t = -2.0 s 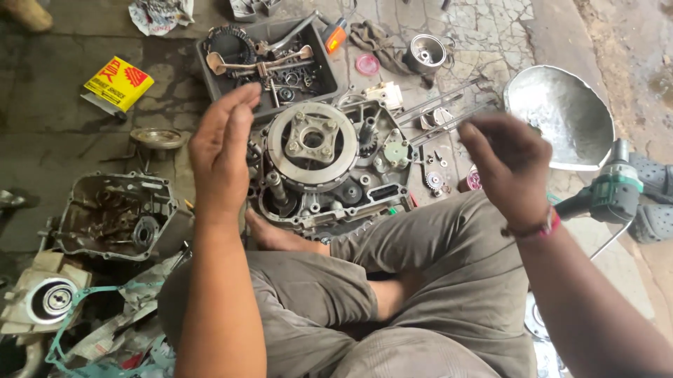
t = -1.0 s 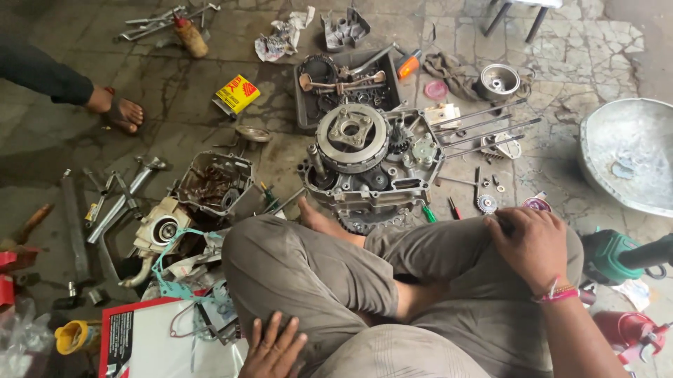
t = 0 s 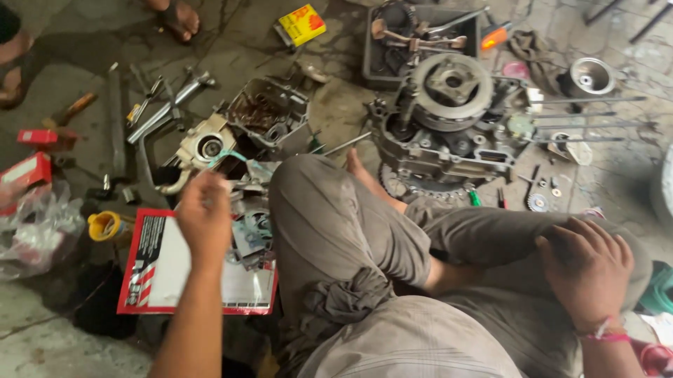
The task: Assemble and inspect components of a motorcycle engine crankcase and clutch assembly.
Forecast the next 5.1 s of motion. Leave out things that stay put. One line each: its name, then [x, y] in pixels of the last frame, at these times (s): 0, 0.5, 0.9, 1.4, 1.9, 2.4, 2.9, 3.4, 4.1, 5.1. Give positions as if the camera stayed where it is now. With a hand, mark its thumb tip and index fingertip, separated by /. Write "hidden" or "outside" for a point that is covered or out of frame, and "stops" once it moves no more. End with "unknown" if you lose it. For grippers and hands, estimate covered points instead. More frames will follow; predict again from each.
large teal gasket: [242, 187] [238, 190] [223, 220] [192, 242] [192, 242] [162, 279] [161, 271] stops
red and white gasket packet: [200, 262] [200, 262] [200, 262] [200, 262] [189, 259] [169, 285] [163, 270] stops
bunch of small gaskets: [250, 235] [250, 235] [250, 235] [250, 235] [239, 245] [230, 270] [189, 272] stops
crumpled newspaper sheet: [250, 184] [250, 184] [250, 184] [250, 184] [250, 184] [250, 184] [233, 200] [243, 199] [243, 208] [203, 219]
cream cylinder head with pipe: [206, 147] [206, 147] [206, 147] [206, 147] [206, 147] [206, 147] [206, 147] [206, 147] [206, 147] [183, 156]
left hand: [227, 185]/[216, 174] [206, 202]/[203, 198] [187, 247]/[186, 243] [195, 246]/[159, 237] [269, 239]/[254, 197] [247, 274]/[248, 238] [208, 208]/[177, 183] [215, 204]/[182, 179] [258, 228]/[252, 220] [211, 172]/[165, 169]
right hand: [543, 244]/[556, 237] [547, 239]/[556, 237] [549, 234]/[557, 233] [547, 235]/[557, 233] [543, 225]/[552, 223] [556, 226]/[561, 222] [556, 225]/[561, 220] [551, 224]/[557, 223] [569, 226]/[576, 223] [358, 142]/[344, 154]

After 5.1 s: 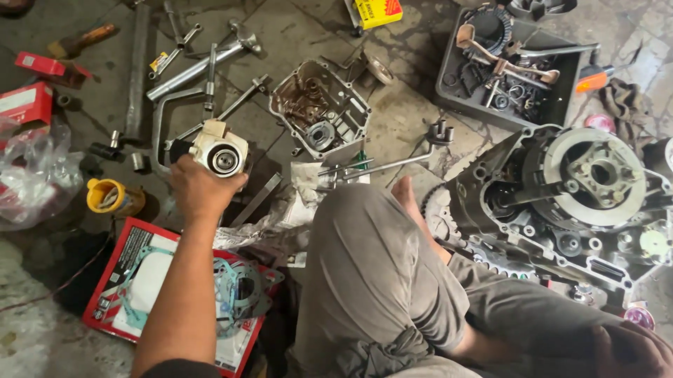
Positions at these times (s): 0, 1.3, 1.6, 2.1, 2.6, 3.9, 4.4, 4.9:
cream cylinder head with pipe: [219, 154] [244, 122] stops
oil-stained metal clutch cover: [320, 108] [333, 77] [328, 107] [330, 117] [340, 118] stops
round silver bearing plate: [320, 134] [334, 100] [330, 133] [331, 141] [337, 141] stops
left hand: [244, 179]/[194, 164] [325, 103]/[319, 101] [321, 144]/[306, 132] [321, 156]/[310, 153] [362, 208]/[347, 191] [424, 239]/[406, 209] [425, 239]/[407, 211] [428, 234]/[411, 207]
right hand: [412, 181]/[390, 186] [600, 350]/[611, 356] [601, 349]/[610, 353] [600, 349]/[628, 352] [638, 357]/[655, 360] [619, 374]/outside [622, 372]/outside [604, 373]/[661, 366]

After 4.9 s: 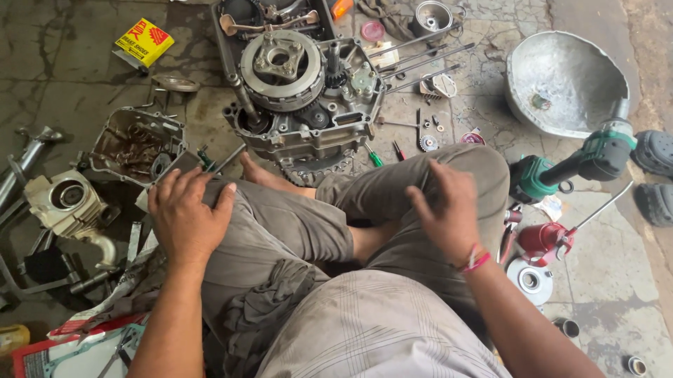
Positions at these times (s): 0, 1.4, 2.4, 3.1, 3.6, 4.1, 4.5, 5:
oil-stained metal clutch cover: [140, 146] [140, 146] [140, 146] [140, 146] [140, 146] [146, 165] [56, 177] [260, 224]
round silver bearing plate: [161, 166] [161, 166] [161, 166] [161, 166] [161, 166] [158, 183] [88, 195] [289, 249]
left hand: [231, 188]/[210, 178] [232, 192]/[208, 180] [216, 181]/[200, 164] [240, 192]/[227, 175] [203, 182]/[177, 172] [133, 182]/[145, 183] [81, 217]/[75, 203] [270, 292]/[236, 260]
right hand: [411, 192]/[432, 160] [357, 216]/[355, 210] [232, 181]/[223, 180] unknown

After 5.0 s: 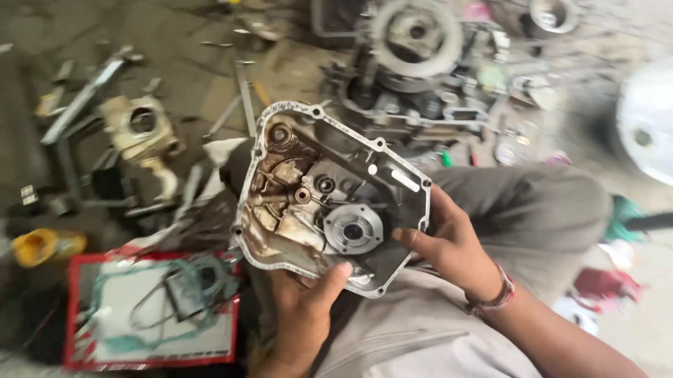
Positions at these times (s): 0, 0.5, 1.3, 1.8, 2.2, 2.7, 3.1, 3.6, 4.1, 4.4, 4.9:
oil-stained metal clutch cover: [330, 197] [432, 228] [437, 222] [438, 213] [439, 213] [434, 208] [431, 208] [429, 209] [427, 206] stops
round silver bearing plate: [353, 229] [462, 247] [474, 236] [569, 223] [500, 213] [405, 188] [402, 189] stops
few small steel screws: hidden hidden hidden hidden hidden hidden hidden hidden [469, 222] [487, 211] hidden
left hand: [338, 269]/[307, 230] [400, 258]/[391, 226] [404, 249]/[407, 216] [403, 243]/[409, 211] [404, 242]/[412, 214] [398, 238]/[404, 213] [396, 237]/[403, 214] [396, 237]/[399, 211] stops
right hand: [396, 235]/[402, 183] [501, 236]/[485, 197] [497, 246]/[498, 225] [604, 229]/[602, 226] [532, 225]/[535, 213] [482, 194]/[474, 182] [465, 229]/[463, 226] [467, 229]/[463, 218] [484, 223]/[483, 209] [506, 196]/[489, 192] [489, 206]/[477, 200]

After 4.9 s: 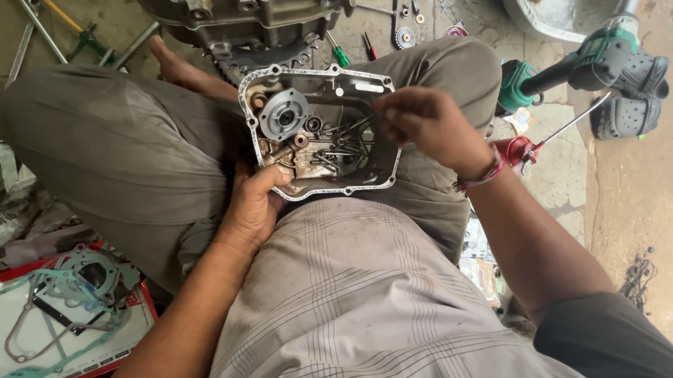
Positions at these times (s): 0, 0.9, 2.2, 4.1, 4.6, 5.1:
oil-stained metal clutch cover: [320, 130] [330, 152] [484, 131] [572, 193] stops
round silver bearing plate: [283, 114] [286, 129] [437, 84] [580, 189] stops
left hand: [283, 175]/[289, 141] [288, 188]/[285, 151] [406, 129]/[407, 118] [337, 155]/[339, 140] [332, 157]/[336, 142] [318, 146]/[329, 135]
right hand: [389, 116]/[376, 111] [372, 175]/[374, 174] [522, 162]/[515, 171] unknown

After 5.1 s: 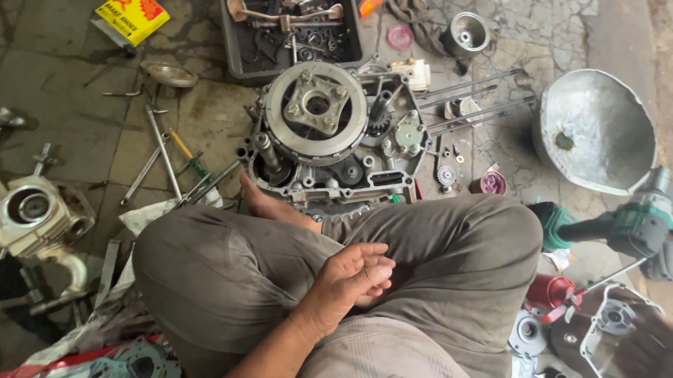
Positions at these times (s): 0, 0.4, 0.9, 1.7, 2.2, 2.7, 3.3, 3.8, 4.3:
crumpled newspaper sheet: [95, 320] [95, 320] [95, 320] [148, 278] [137, 282] [133, 289] [136, 289] [113, 301] [113, 301]
few small steel screws: hidden [394, 251] [386, 254] [378, 248] [385, 236] [381, 250] [379, 247] [374, 260] hidden
curved dark metal guard plate: hidden hidden hidden hidden hidden [176, 237] hidden hidden [184, 217]
left hand: [382, 266]/[386, 249] [351, 272]/[354, 245] [237, 275]/[232, 241] [197, 273]/[188, 257] [200, 247]/[192, 221] [163, 238]/[161, 227] [161, 235]/[150, 225] [194, 254]/[191, 245] [152, 242]/[170, 235]

